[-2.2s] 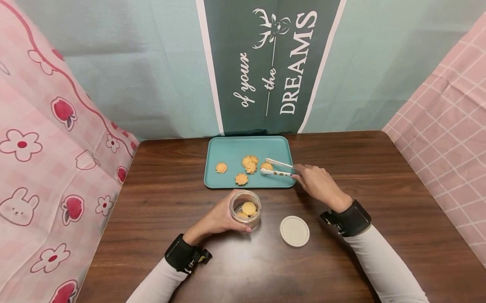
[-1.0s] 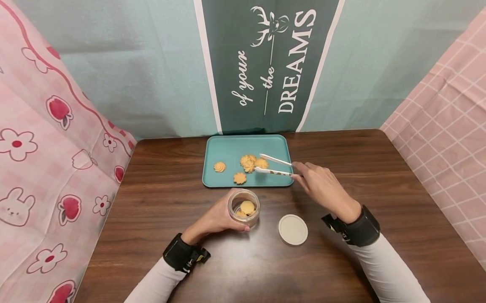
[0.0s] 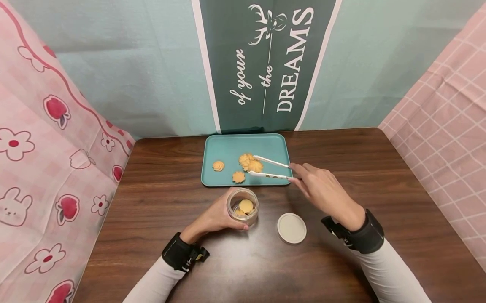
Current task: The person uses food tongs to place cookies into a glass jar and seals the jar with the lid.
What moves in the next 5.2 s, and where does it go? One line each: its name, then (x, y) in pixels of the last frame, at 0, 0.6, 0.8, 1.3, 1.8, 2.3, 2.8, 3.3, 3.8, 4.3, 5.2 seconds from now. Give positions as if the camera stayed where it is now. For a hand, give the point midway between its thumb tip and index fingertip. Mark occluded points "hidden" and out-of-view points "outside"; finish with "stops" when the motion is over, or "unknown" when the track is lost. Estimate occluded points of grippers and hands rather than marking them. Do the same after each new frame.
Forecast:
white food tongs: (274, 169) (273, 172) (271, 174) (270, 182) (269, 188) (269, 191) (270, 189) (271, 180) (270, 172) (267, 172) (259, 176)
golden swirl cookie: (255, 167) (252, 170) (251, 172) (247, 180) (245, 188) (244, 191) hidden hidden hidden hidden hidden
right hand: (295, 175) (295, 178) (294, 181) (292, 187) (291, 193) (289, 195) (290, 193) (292, 185) (289, 178) (284, 176) (276, 179)

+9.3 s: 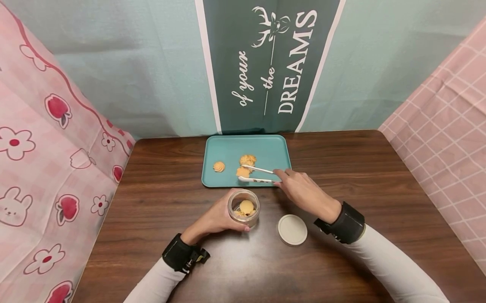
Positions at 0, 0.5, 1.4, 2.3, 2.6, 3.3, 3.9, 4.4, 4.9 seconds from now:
white food tongs: (263, 175) (264, 177) (268, 178) (270, 185) (269, 191) (271, 201) (273, 195) (276, 184) (276, 174)
golden flower-shaped cookie: (243, 173) (244, 173) (246, 173) (245, 180) (243, 187) (244, 197) (242, 209) stops
right hand: (280, 180) (282, 181) (288, 183) (291, 193) (290, 197) (290, 205) (294, 201) (298, 190) (298, 182)

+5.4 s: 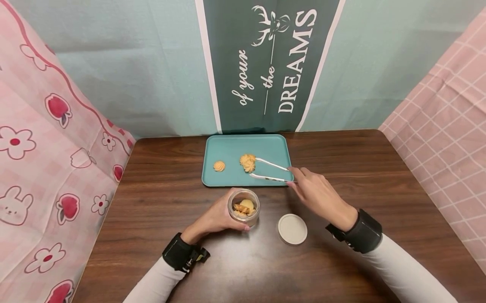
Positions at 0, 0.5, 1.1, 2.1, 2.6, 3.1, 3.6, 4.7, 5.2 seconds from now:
right hand: (295, 177) (293, 175) (291, 174) (288, 174) (285, 174) (284, 175) (282, 174) (285, 175) (291, 173)

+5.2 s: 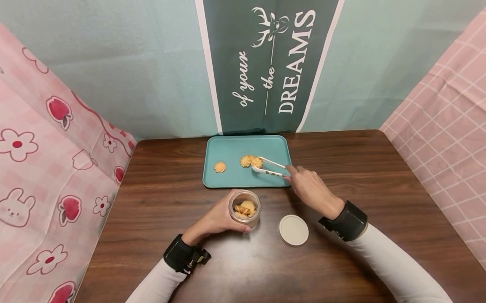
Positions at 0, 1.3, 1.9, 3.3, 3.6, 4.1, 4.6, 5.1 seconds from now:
right hand: (292, 173) (296, 176) (296, 177) (297, 177) (298, 177) (300, 179) (299, 180) (299, 183)

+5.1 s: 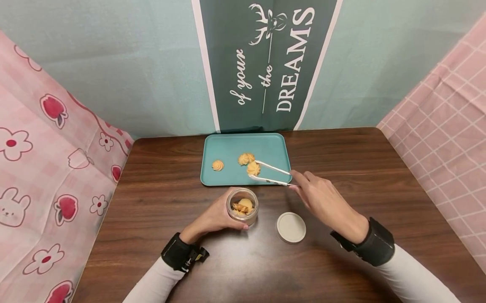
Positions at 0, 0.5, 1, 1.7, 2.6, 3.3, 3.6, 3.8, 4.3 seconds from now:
white food tongs: (275, 175) (275, 179) (274, 188) (273, 196) (276, 185) (277, 175) (277, 173) (276, 171) (274, 167)
golden swirl cookie: (254, 169) (251, 173) (249, 181) (247, 191) (248, 201) stops
right hand: (297, 183) (296, 186) (296, 194) (296, 201) (298, 191) (298, 182) (297, 180) (296, 177) (295, 174)

